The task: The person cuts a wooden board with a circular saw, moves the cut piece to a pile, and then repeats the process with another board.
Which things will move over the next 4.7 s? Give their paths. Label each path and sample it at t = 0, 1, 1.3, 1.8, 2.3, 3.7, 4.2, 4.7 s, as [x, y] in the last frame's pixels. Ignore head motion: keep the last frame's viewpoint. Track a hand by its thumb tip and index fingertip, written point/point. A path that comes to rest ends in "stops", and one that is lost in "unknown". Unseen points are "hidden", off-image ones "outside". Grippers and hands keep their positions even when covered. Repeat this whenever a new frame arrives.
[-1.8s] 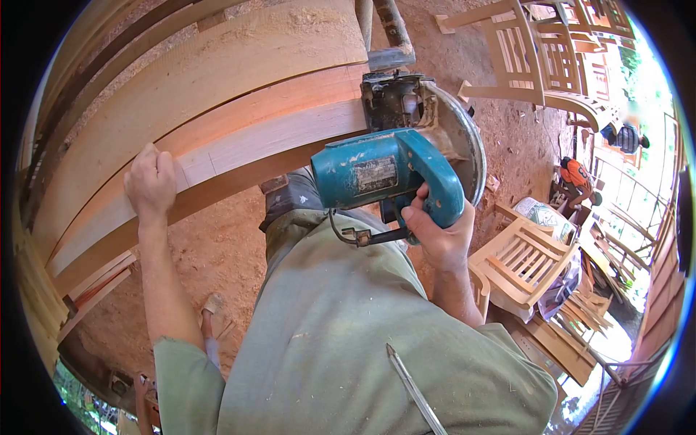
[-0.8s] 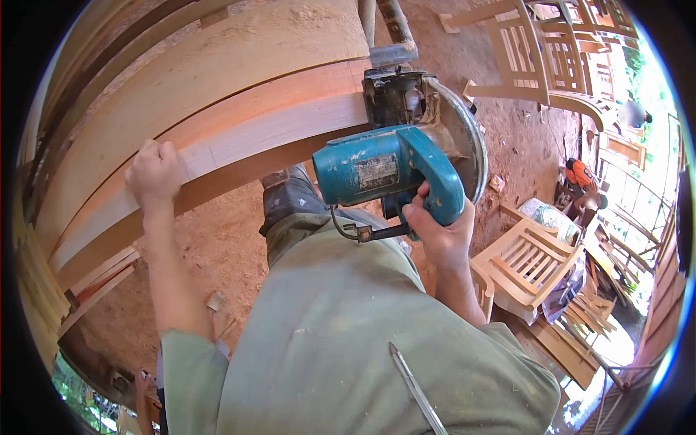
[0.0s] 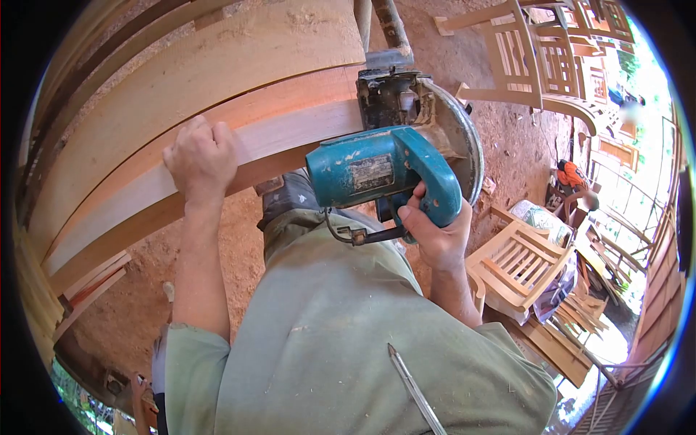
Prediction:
teal circular saw: [398, 159] [398, 158] [397, 160] [397, 151] [402, 144] [413, 132] [418, 117] [446, 210]
pale wooden board: [207, 161] [212, 157] [208, 159] [208, 159] [230, 151] [196, 150] [193, 153] [204, 144]
left hand: [212, 123]/[206, 137] [212, 121]/[207, 136] [211, 119]/[206, 134] [211, 124]/[209, 139] [208, 126]/[204, 141] [190, 132]/[184, 145] [195, 126]/[188, 139] [97, 215]/[104, 215]
right hand: [404, 211]/[415, 196] [402, 209]/[414, 191] [403, 211]/[416, 193] [401, 206]/[414, 188] [397, 199]/[408, 185] [388, 197]/[398, 177] [386, 174]/[392, 152] [436, 245]/[440, 217]

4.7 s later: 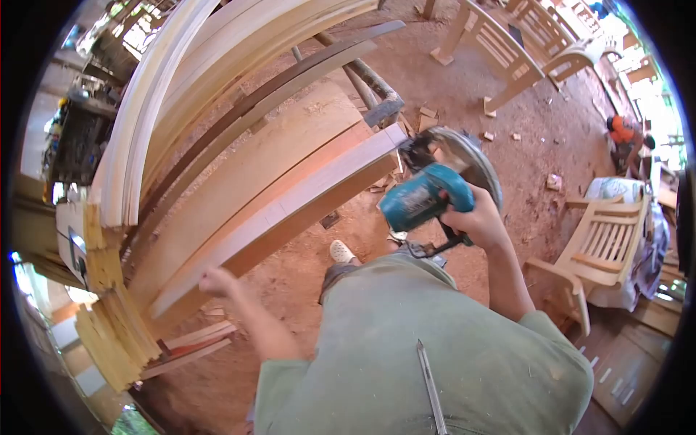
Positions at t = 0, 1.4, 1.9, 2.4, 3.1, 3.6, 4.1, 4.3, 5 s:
teal circular saw: [440, 190] [508, 203] [513, 211] [501, 200] [404, 170] stops
pale wooden board: [285, 212] [155, 286] [242, 237] [279, 203] [297, 196] stops
left hand: [207, 264]/[213, 266] [164, 270]/[153, 271] [296, 233]/[272, 220] [288, 216]/[268, 212] [293, 173]/[286, 189] [286, 177]/[284, 187] stops
right hand: [443, 218]/[441, 198] [519, 200]/[516, 192] [525, 209]/[523, 204] [508, 218]/[509, 201] [417, 194]/[419, 179] [415, 197]/[420, 189] stops

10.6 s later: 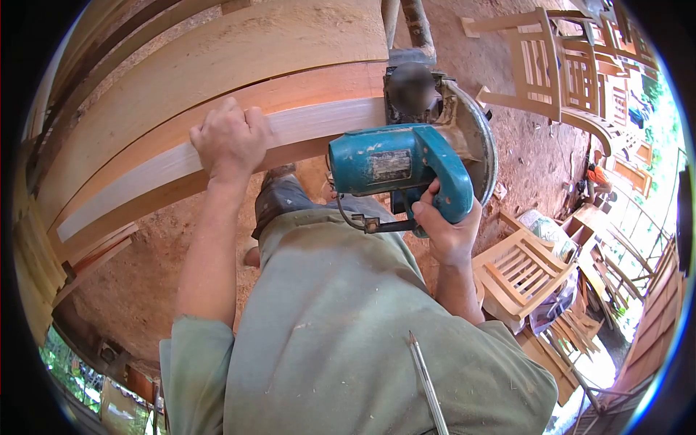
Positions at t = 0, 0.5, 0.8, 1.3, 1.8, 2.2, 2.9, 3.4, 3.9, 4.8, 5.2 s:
teal circular saw: [416, 152] [425, 147] [431, 142] [435, 137] [425, 139] [432, 131] [429, 129] [440, 143] [467, 259] [372, 33] [335, 28]
pale wooden board: [245, 133] [252, 130] [260, 125] [265, 120] [238, 126] [261, 129] [253, 137] [250, 130] [249, 151] [140, 232] [129, 251]
left hand: [247, 109]/[239, 119] [249, 108]/[242, 119] [243, 108]/[235, 117] [232, 106]/[220, 121] [224, 113]/[213, 121] [230, 110]/[224, 123] [236, 113]/[230, 126] [229, 103]/[220, 117] [258, 151]/[253, 129] [172, 211]/[170, 190] [166, 214]/[154, 206]
right hand: [416, 206]/[429, 189] [421, 200]/[433, 185] [411, 197]/[425, 181] [413, 200]/[421, 183] [409, 206]/[416, 185] [409, 198]/[417, 177] [410, 180]/[417, 163] [424, 191]/[435, 164] [467, 269]/[475, 259] [422, 58]/[416, 61] [383, 39]/[372, 43]

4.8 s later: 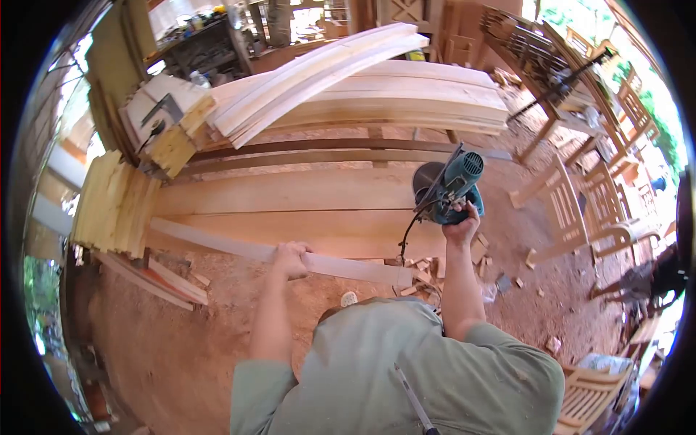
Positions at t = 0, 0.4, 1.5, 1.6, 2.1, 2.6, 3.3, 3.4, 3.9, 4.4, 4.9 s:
teal circular saw: [448, 189] [432, 187] [433, 177] stops
pale wooden board: [285, 258] [274, 253] [286, 324] [271, 331] [218, 332] [164, 309] [137, 288] [136, 281] [131, 272] stops
left hand: [305, 267]/[309, 255] [304, 263]/[295, 256] [260, 333]/[264, 325] [242, 340]/[247, 332] [201, 335]/[206, 331] [157, 311]/[159, 309] [133, 290]/[138, 290] [134, 288]/[140, 293] [101, 264]/[95, 258] [107, 256]/[102, 250] [127, 288]/[124, 284]
right hand: [471, 200]/[469, 202] [453, 192]/[448, 194] [404, 328]/[398, 288] [374, 341]/[365, 301] [200, 348]/[188, 314] [123, 315]/[114, 300] [103, 289]/[102, 274] [103, 280]/[101, 265] [137, 289]/[148, 281] [204, 370]/[207, 373] [226, 359]/[233, 359]

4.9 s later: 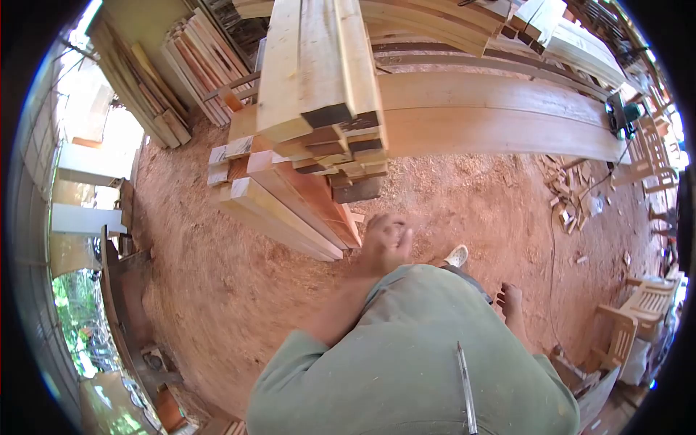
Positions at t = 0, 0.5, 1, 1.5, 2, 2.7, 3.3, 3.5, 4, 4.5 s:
teal circular saw: [622, 115] [622, 115] [622, 115] [622, 115] [622, 115] [623, 121] [662, 144] [667, 174] [661, 205] [661, 177]
pale wooden board: hidden hidden [569, 26] [566, 20] [568, 24] [565, 90] [578, 80] [601, 100] [605, 139] [618, 136]
left hand: [410, 232]/[405, 225] [511, 196]/[510, 192] [539, 67]/[531, 62] [533, 33]/[521, 35] [561, 37]/[547, 25] [548, 179]/[538, 168] [563, 125]/[551, 113] [586, 142]/[576, 129] [577, 139]/[575, 127] [609, 146]/[605, 139]
right hand: [502, 284]/[502, 284] [536, 272]/[533, 275] [555, 253]/[553, 254] [590, 249]/[589, 250] [633, 140]/[629, 140] [629, 133]/[624, 127] [664, 164]/[663, 159] [666, 188]/[666, 186] [657, 215]/[657, 215] [657, 193]/[656, 189]

